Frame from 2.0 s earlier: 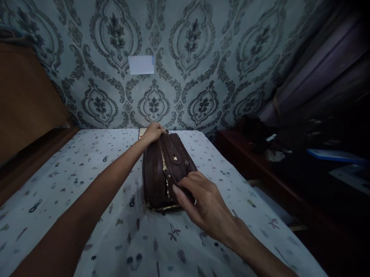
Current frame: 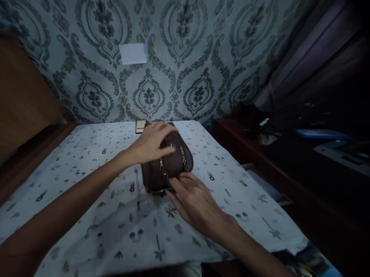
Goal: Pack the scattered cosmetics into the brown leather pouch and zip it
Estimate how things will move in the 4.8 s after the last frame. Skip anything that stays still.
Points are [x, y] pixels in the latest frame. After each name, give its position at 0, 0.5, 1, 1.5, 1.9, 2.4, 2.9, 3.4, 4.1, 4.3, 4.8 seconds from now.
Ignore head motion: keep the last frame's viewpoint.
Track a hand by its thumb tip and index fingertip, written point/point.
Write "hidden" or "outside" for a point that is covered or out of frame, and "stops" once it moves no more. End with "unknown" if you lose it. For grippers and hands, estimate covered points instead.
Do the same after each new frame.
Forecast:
left hand: [174, 147]/[178, 132] [173, 152]/[178, 142] [171, 146]/[172, 148] [170, 142]/[169, 146] [170, 143]/[169, 146] [168, 141]/[169, 145] [169, 142]/[168, 145] [170, 143]/[169, 146] [161, 150]/[165, 148] [176, 187]/[178, 175] [177, 173]/[179, 170]
right hand: [170, 188]/[171, 194] [169, 188]/[168, 195] [170, 188]/[170, 198] [170, 192]/[171, 204] [171, 199]/[168, 208] [172, 204]/[170, 217] [173, 206]/[170, 217] [173, 202]/[172, 212] [161, 156]/[166, 160] [160, 154]/[167, 158] [164, 154]/[170, 158]

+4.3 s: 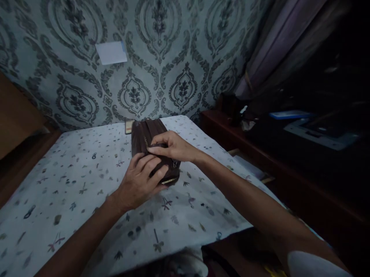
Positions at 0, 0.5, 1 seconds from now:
left hand: [166, 181]/[166, 169] [165, 167]/[168, 164] [155, 186]/[161, 188]
right hand: [146, 150]/[155, 154] [150, 150]/[157, 154] [159, 182]/[169, 190]

